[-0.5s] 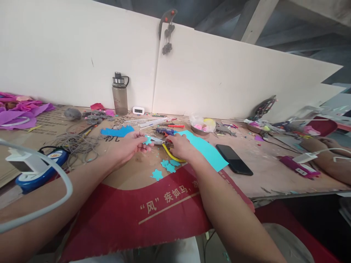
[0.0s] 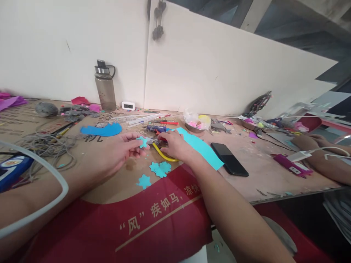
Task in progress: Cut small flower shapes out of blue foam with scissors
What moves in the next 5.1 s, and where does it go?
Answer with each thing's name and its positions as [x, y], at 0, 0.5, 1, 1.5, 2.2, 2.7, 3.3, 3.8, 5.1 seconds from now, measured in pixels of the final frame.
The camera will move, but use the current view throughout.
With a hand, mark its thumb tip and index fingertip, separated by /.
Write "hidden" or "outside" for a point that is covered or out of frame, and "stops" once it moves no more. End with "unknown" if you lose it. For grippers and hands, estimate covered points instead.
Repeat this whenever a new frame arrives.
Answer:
small blue foam flower: [143, 142] [144, 151] [145, 153] [145, 153] [149, 153] [147, 149] [146, 148] [146, 147] [143, 146]
small blue foam flower: [163, 169] [163, 169] [163, 169] [165, 171] [151, 147] [148, 146] [154, 140] [154, 139] [158, 168]
left hand: [149, 141]/[142, 142] [150, 150]/[144, 152] [150, 152]/[146, 154] [150, 153]/[146, 154] [153, 149]/[153, 153] [151, 151]/[153, 150] [146, 148]/[146, 146] [146, 149]/[147, 146] [146, 145]/[145, 148]
right hand: [164, 147]/[159, 140] [170, 160]/[166, 159] [168, 169]/[163, 163] [171, 170]/[165, 167] [151, 150]/[155, 145] [151, 148]/[148, 145] [151, 141]/[159, 140] [152, 138]/[160, 137] [167, 168]/[159, 164]

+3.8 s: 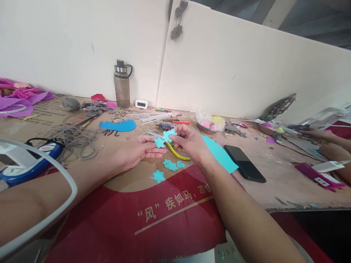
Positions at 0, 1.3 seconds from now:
small blue foam flower: [169, 135] [171, 164]
right hand: [167, 134]/[174, 134] [179, 164]/[171, 160]

